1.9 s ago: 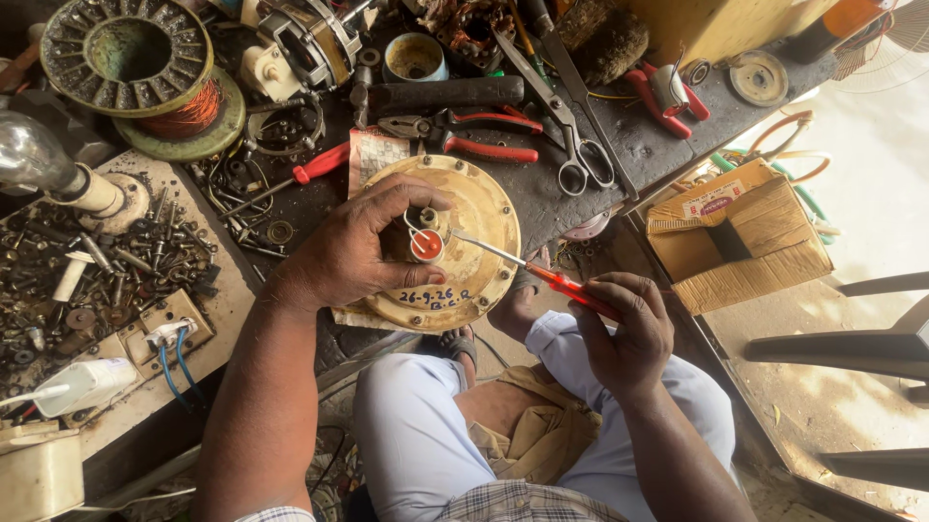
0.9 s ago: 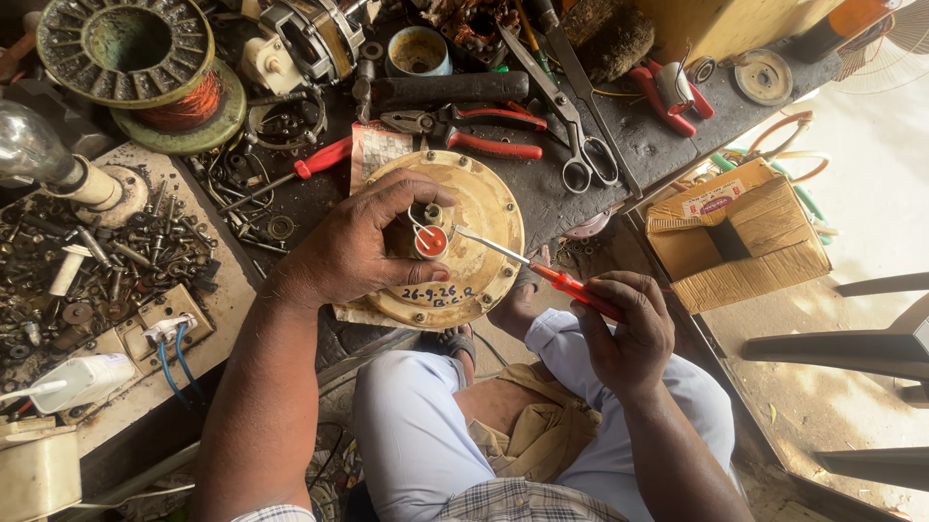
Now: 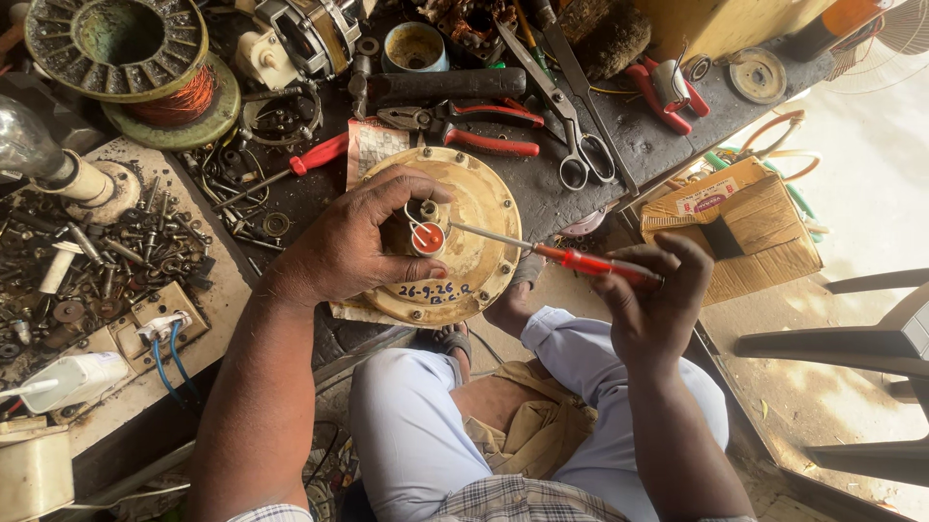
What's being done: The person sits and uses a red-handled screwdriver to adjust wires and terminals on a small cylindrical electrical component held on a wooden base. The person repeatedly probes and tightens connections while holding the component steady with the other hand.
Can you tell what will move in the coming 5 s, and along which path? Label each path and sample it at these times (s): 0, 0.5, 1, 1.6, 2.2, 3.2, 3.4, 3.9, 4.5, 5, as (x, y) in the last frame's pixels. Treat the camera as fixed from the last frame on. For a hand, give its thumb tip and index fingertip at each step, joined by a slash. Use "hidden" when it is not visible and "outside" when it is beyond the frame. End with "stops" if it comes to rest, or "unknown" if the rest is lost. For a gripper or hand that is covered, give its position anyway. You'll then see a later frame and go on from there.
right hand: (605, 277)/(657, 242) (632, 269)/(664, 226) (635, 258)/(653, 230) (636, 239)/(638, 228) (645, 259)/(664, 213) (626, 257)/(648, 227) (632, 251)/(631, 230) (625, 272)/(635, 235) (623, 251)/(640, 217) (633, 245)/(645, 225)

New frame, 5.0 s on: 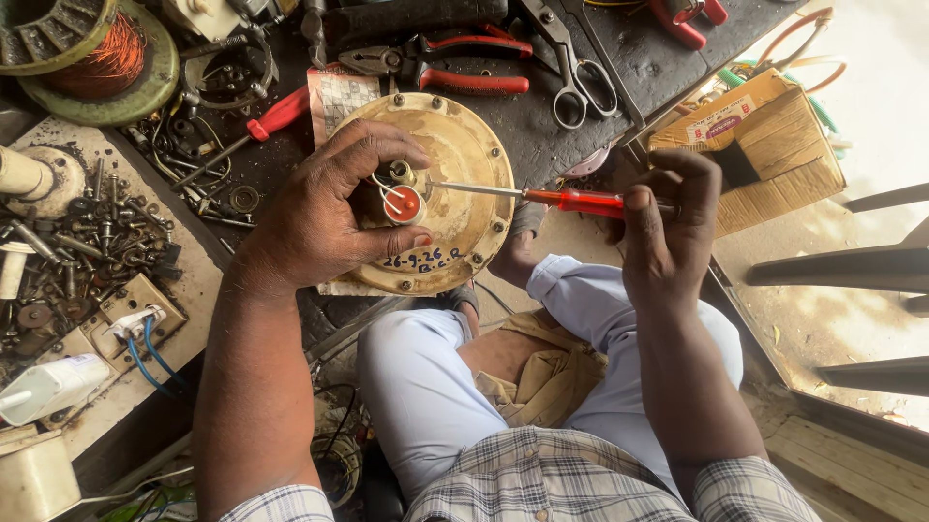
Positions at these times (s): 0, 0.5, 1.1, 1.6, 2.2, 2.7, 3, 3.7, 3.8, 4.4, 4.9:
left hand: (432, 245)/(420, 164) (433, 244)/(424, 160) (434, 247)/(422, 165) (432, 247)/(422, 165) (432, 247)/(422, 166) (433, 246)/(423, 164) (432, 248)/(423, 165) (434, 247)/(422, 163) (436, 247)/(424, 163) (436, 250)/(425, 165) (437, 251)/(425, 145)
right hand: (641, 185)/(655, 160) (643, 181)/(635, 168) (656, 195)/(644, 162) (650, 191)/(634, 172) (636, 206)/(668, 157) (637, 204)/(659, 165) (642, 215)/(658, 170) (632, 192)/(650, 162) (628, 194)/(640, 166) (620, 210)/(635, 196) (621, 211)/(637, 193)

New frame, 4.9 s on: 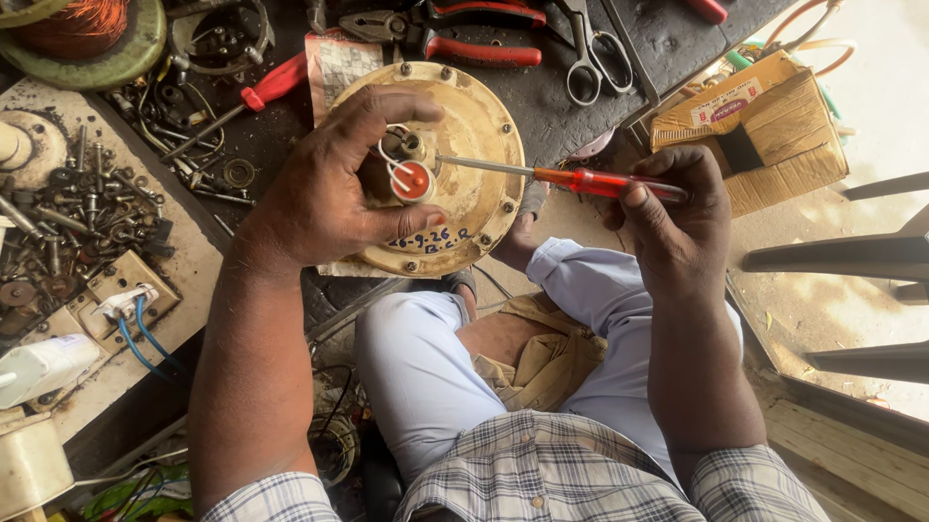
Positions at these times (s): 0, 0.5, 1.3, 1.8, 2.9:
left hand: (445, 228)/(435, 114) (449, 215)/(442, 128) (449, 219)/(440, 129) (441, 229)/(426, 122) (443, 229)/(429, 134)
right hand: (635, 190)/(652, 172) (641, 181)/(661, 170) (650, 181)/(667, 168) (650, 166)/(670, 146) (667, 164)/(663, 143)

